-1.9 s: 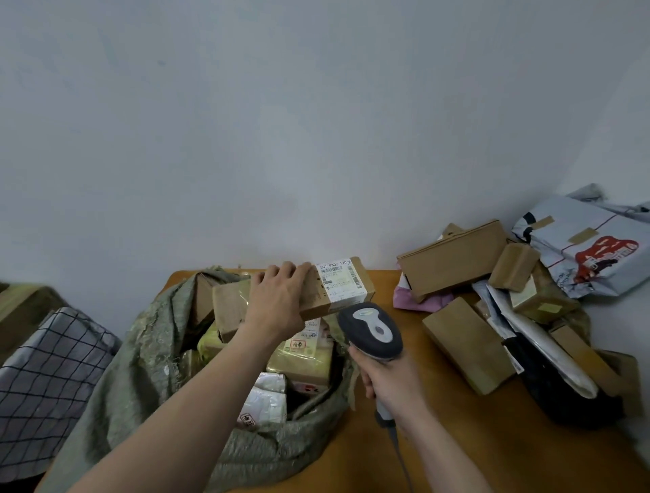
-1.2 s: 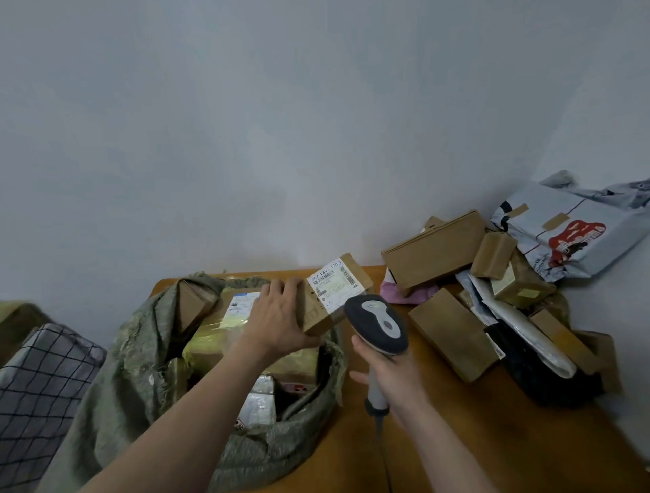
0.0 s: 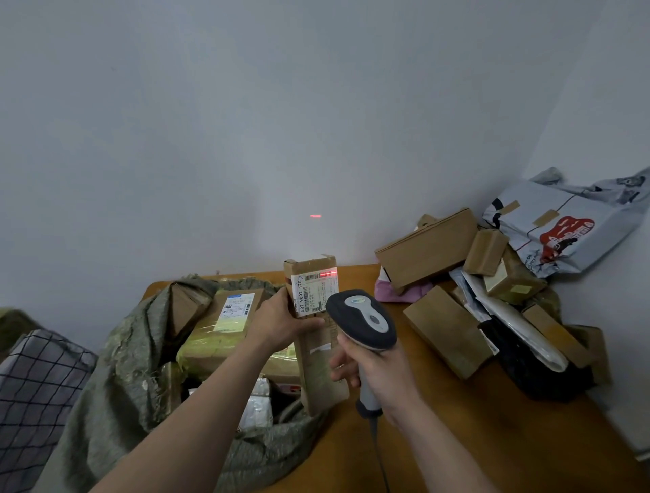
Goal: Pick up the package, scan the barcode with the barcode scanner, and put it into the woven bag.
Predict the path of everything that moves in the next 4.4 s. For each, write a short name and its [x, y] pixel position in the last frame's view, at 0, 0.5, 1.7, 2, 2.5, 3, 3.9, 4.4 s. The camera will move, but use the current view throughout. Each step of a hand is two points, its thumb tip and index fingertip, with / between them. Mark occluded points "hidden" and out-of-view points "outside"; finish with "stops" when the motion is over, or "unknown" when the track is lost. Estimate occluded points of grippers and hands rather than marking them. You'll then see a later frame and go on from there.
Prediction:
handheld barcode scanner: [363, 324] [356, 324] [350, 289] [355, 281] [360, 281] [345, 275] [293, 260] [295, 262]
long narrow cardboard box: [318, 335] [315, 335] [308, 293] [314, 286] [313, 288] [301, 285] [272, 274] [275, 278]
green woven bag: [183, 396] [183, 396] [183, 396] [183, 396] [227, 361] [230, 354] [230, 335] [227, 343]
left hand: [324, 320]/[302, 297] [321, 318]/[299, 295] [264, 271]/[253, 272] [261, 279]/[263, 269] [262, 291]/[264, 291] [256, 277]/[265, 261] [252, 247]/[268, 233] [261, 253]/[272, 234]
right hand: [338, 337]/[336, 335] [332, 338]/[331, 334] [325, 300]/[337, 294] [330, 295]/[344, 283] [335, 297]/[349, 280] [325, 294]/[332, 277] [281, 282]/[285, 270] [280, 285]/[287, 272]

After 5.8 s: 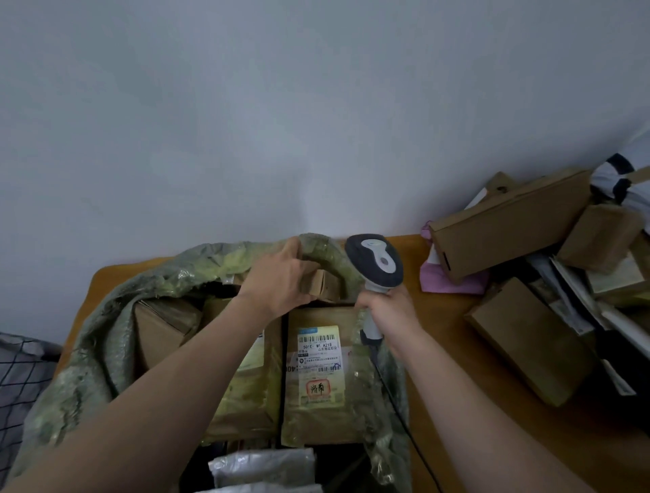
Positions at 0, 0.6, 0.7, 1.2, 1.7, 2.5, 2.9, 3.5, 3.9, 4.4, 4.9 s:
handheld barcode scanner: [375, 265] [403, 287] [420, 296] [598, 370] [605, 396] [593, 421] [637, 446] outside outside outside outside
long narrow cardboard box: [313, 285] [332, 301] [329, 300] [313, 294] stops
brown box with yellow tape and white-blue label: [531, 341] [531, 341] [531, 341] [531, 341] [535, 326] [538, 381] [549, 433] [621, 487] [582, 472] [522, 443] [469, 386]
left hand: [316, 293]/[317, 268] [350, 317]/[335, 292] [366, 312]/[350, 294] [532, 344]/[488, 306] [522, 333]/[489, 300] [529, 386]/[510, 350] [544, 467]/[552, 422] [586, 466]/[554, 454] [539, 478]/[504, 458] outside/[445, 446] [447, 429]/[411, 388]
right hand: [356, 305]/[360, 292] [382, 331]/[392, 324] [390, 333]/[406, 333] [568, 390]/[569, 375] [590, 415]/[589, 389] [590, 438]/[564, 409] [633, 470]/[597, 428] outside outside outside outside

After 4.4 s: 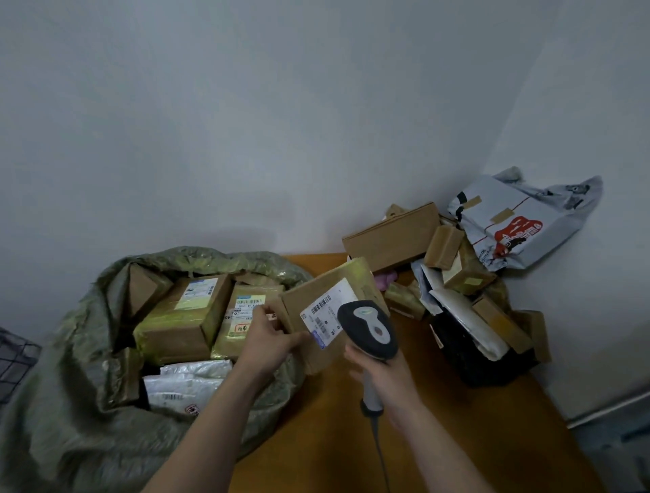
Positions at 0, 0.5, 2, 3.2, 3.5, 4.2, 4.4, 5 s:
handheld barcode scanner: [369, 333] [347, 324] [304, 310] [307, 321] [365, 305] [439, 273] [441, 277] [439, 282]
brown box with yellow tape and white-blue label: [327, 314] [315, 299] [226, 302] [250, 313] [243, 306] stops
large flat cardboard box: [392, 238] [392, 238] [392, 238] [392, 238] [392, 238] [398, 234] [397, 239] [393, 264]
left hand: [309, 336]/[284, 312] [285, 303]/[270, 284] [214, 301]/[182, 294] [270, 346]/[271, 300] [327, 304]/[314, 280] [394, 243]/[380, 217] [389, 243]/[379, 226] [391, 259]/[374, 253]
right hand: [341, 346]/[351, 327] [320, 340]/[327, 342] [278, 320]/[285, 311] [285, 322]/[296, 320] [341, 306]/[351, 303] [420, 275]/[422, 279] [422, 281]/[426, 279] [417, 283]/[433, 278]

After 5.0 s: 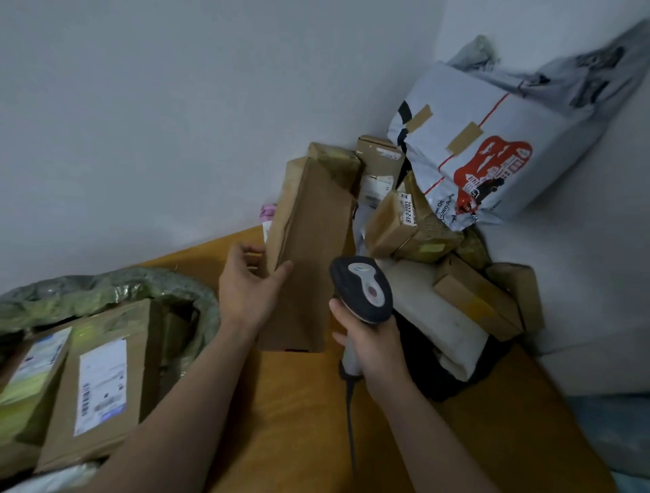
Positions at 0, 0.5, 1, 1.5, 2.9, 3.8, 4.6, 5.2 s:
handheld barcode scanner: [362, 293] [246, 455] outside outside outside outside outside [278, 432]
large flat cardboard box: [307, 254] [214, 447] outside outside outside [217, 429] [211, 438] [116, 417]
left hand: [290, 259]/[263, 253] [215, 487]/[224, 428] outside outside/[136, 464] [78, 436]/[57, 367] [185, 373]/[193, 323] [178, 386]/[182, 334] outside
right hand: [327, 303]/[351, 286] [190, 483]/[238, 424] outside outside outside outside outside [236, 465]/[285, 403]

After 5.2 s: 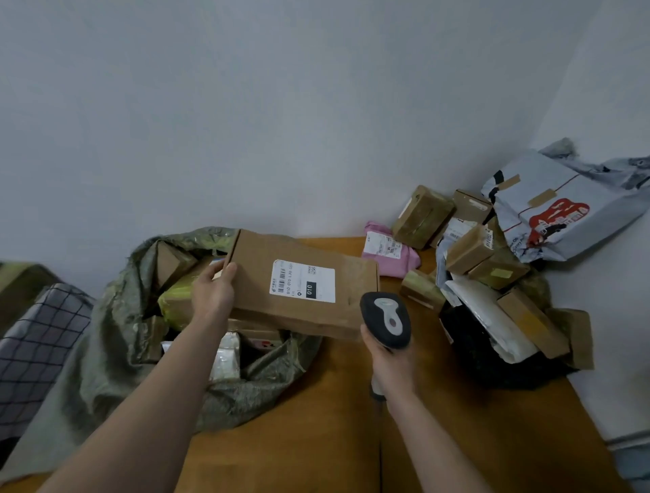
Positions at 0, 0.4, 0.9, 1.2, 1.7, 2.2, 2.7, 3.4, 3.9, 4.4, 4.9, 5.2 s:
handheld barcode scanner: [386, 322] [354, 312] [271, 317] [252, 316] [236, 291] [260, 316] [298, 346] [351, 310] [334, 302] [287, 308] [366, 311] [475, 326]
large flat cardboard box: [302, 284] [270, 290] [199, 315] [183, 316] [188, 291] [223, 312] [257, 337] [265, 325] [273, 342] hidden hidden hidden
green woven bag: [178, 346] [178, 346] [148, 355] [137, 352] [85, 346] [140, 336] [157, 329] [173, 326] [169, 333] [156, 346] [225, 321] [225, 321]
left hand: [230, 261]/[229, 258] [192, 282]/[196, 276] [166, 391]/[164, 369] [135, 372]/[133, 370] [119, 311]/[128, 309] [185, 300]/[185, 286] [226, 331]/[269, 306] [240, 314]/[264, 315] [265, 335]/[260, 333] [174, 352]/[166, 343] [287, 294]/[275, 294] [424, 304]/[414, 295]
right hand: [364, 324]/[389, 315] [326, 323]/[338, 306] [250, 329]/[266, 308] [228, 324]/[248, 303] [200, 300]/[234, 285] [237, 322]/[250, 314] [279, 346]/[275, 355] [331, 305]/[345, 305] [317, 300]/[325, 298] [265, 307]/[281, 305] [343, 310]/[346, 313] [448, 320]/[448, 322]

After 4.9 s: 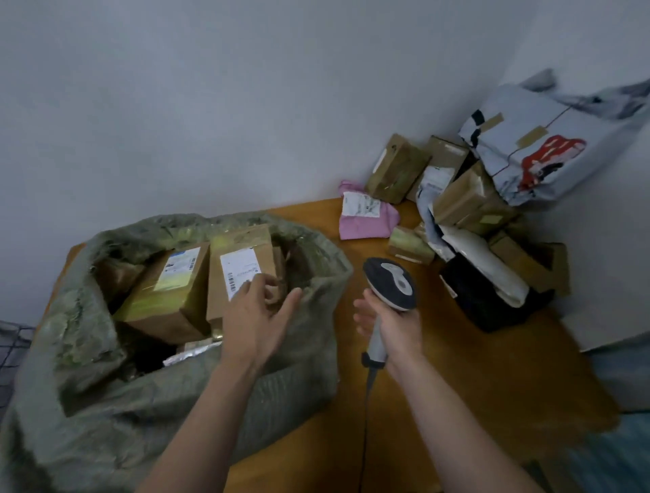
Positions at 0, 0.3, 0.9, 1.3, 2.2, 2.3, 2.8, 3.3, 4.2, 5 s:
handheld barcode scanner: [389, 289] [504, 284] [586, 305] [564, 290] [440, 272] [425, 273] [416, 264] [426, 264] [422, 260] [414, 265]
white padded mailer: [486, 264] [486, 264] [486, 259] [473, 253] [374, 214] [365, 216] [357, 254] [350, 214] [355, 226] [329, 194]
left hand: [297, 287]/[278, 287] [449, 270]/[432, 261] [533, 273]/[514, 262] [497, 261]/[483, 245] [351, 263]/[346, 226] [342, 268]/[330, 229] [353, 299]/[341, 255] [289, 215]/[295, 218] [315, 276]/[306, 243] [303, 268]/[295, 232]
right hand: [363, 292]/[365, 293] [476, 282]/[474, 285] [558, 298]/[563, 300] [540, 286]/[540, 283] [408, 284]/[415, 271] [394, 288]/[403, 272] [383, 273]/[392, 257] [395, 282]/[397, 253] [390, 276]/[406, 252] [383, 278]/[401, 311]

